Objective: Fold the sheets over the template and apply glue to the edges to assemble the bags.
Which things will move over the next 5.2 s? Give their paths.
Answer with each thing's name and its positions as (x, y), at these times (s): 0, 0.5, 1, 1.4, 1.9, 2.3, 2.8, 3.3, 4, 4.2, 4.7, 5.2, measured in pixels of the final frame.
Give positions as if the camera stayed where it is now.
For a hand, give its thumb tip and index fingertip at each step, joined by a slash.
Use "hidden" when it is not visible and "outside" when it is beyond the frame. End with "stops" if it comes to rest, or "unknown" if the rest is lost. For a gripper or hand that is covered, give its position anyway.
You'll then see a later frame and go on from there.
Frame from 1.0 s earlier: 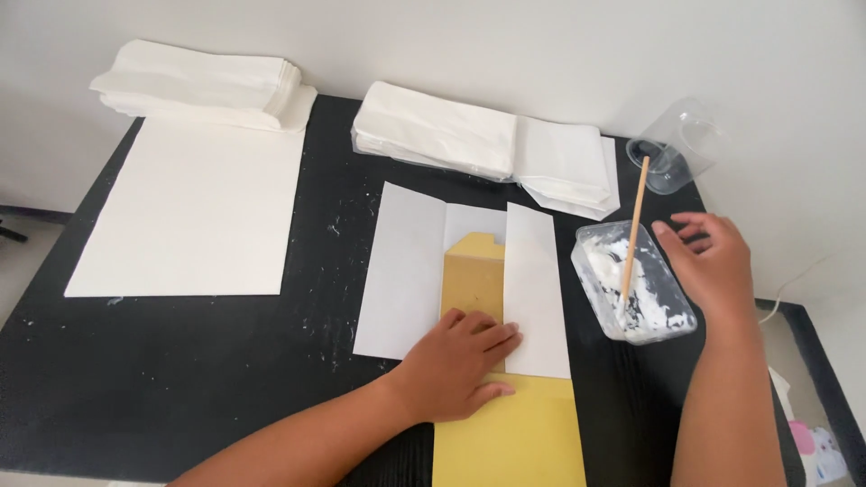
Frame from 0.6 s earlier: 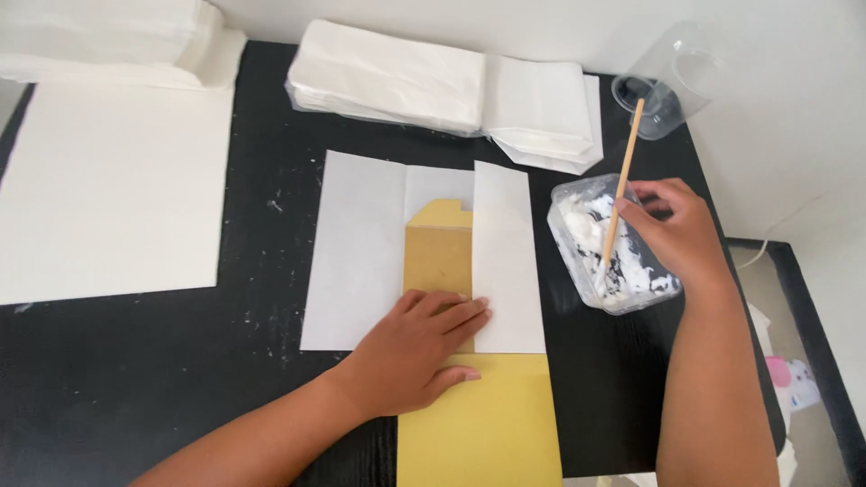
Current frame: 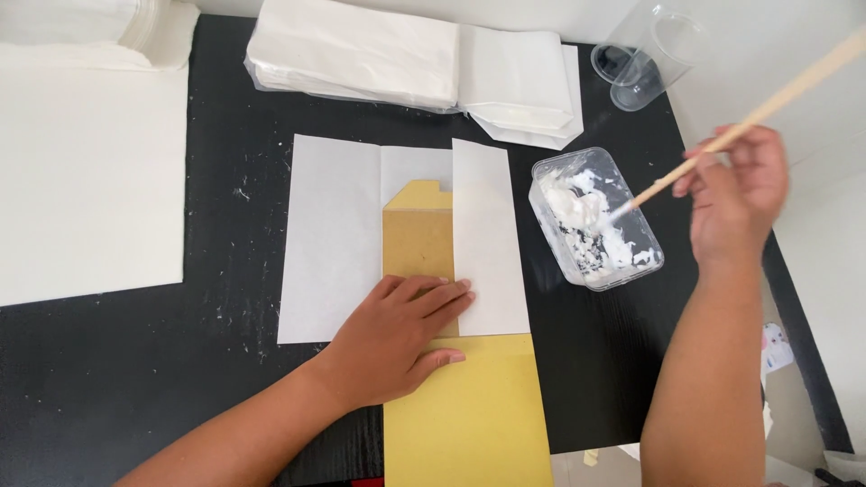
wooden glue brush: (737, 131) (735, 154) (740, 163) (747, 162) (611, 179) (413, 221) (396, 250) (392, 263) (375, 272) (377, 272) (347, 160) (321, 153)
left hand: (460, 355)/(472, 297) (458, 353)/(470, 296) (458, 354)/(468, 299) (462, 371)/(467, 300) (469, 379)/(468, 300) stops
right hand: (697, 155)/(718, 138) (709, 158)/(724, 138) (760, 159)/(789, 131) (758, 163)/(770, 155) (681, 157)/(703, 142) (398, 221)/(407, 207) (368, 265)/(383, 250) (363, 278)/(374, 267) (353, 289)/(360, 279) (351, 288)/(356, 280) (304, 199)/(315, 176) (283, 205)/(301, 189)

